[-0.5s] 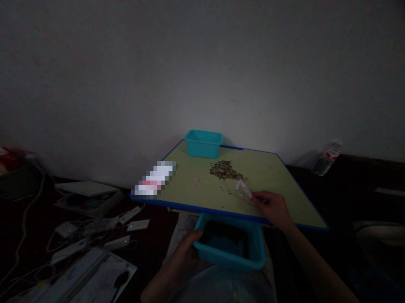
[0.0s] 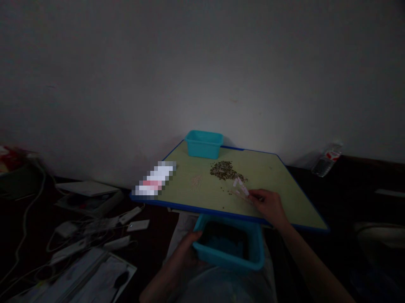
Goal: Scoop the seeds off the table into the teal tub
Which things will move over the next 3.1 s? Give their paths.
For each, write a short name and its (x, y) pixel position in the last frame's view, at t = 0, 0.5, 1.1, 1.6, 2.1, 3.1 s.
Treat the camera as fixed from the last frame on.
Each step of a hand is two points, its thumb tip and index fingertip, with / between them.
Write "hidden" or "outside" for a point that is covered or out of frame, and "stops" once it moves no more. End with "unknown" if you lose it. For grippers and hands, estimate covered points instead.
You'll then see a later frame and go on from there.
teal plastic tub: (229, 242) (224, 240) (222, 240) (220, 238) (219, 238) (228, 245)
small clear plastic scraper: (240, 189) (225, 187) (218, 202) (215, 199) (217, 198) (256, 184)
left hand: (202, 230)/(207, 228) (195, 227)/(200, 225) (193, 227)/(197, 222) (191, 226)/(195, 222) (190, 226)/(194, 221) (199, 235)/(204, 233)
right hand: (252, 196)/(246, 193) (236, 193)/(230, 190) (232, 209)/(226, 208) (228, 205)/(222, 204) (229, 203)/(224, 202) (268, 189)/(263, 187)

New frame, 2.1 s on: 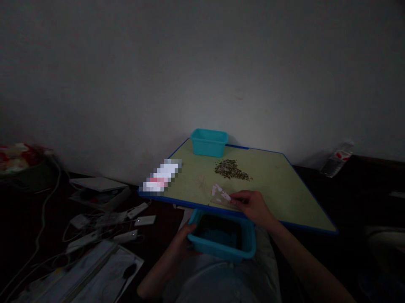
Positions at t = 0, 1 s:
teal plastic tub: (223, 235) (232, 242)
small clear plastic scraper: (221, 195) (261, 183)
left hand: (195, 222)/(198, 218) (204, 232)/(208, 229)
right hand: (233, 201)/(228, 200) (273, 188)/(268, 186)

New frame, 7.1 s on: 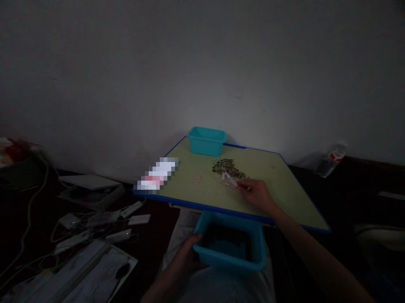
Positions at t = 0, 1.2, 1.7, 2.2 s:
small clear plastic scraper: (229, 180) (231, 190) (218, 186) (233, 187)
right hand: (240, 187)/(234, 186) (247, 189)/(238, 188) (232, 186)/(225, 185) (248, 188)/(240, 188)

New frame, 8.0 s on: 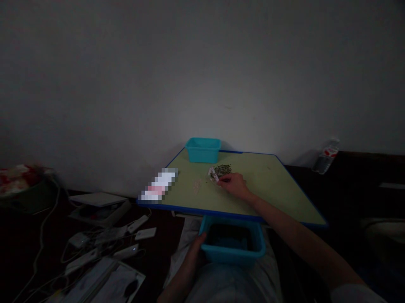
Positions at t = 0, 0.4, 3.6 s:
small clear plastic scraper: (214, 176) (212, 179) (223, 177)
right hand: (219, 182)/(217, 181) (218, 185)/(216, 185) (232, 179)/(230, 179)

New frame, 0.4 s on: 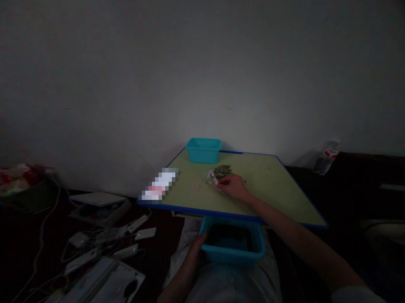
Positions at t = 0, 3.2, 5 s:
small clear plastic scraper: (213, 179) (223, 177) (222, 178)
right hand: (218, 185)/(216, 185) (232, 179)/(230, 179) (231, 181)/(229, 180)

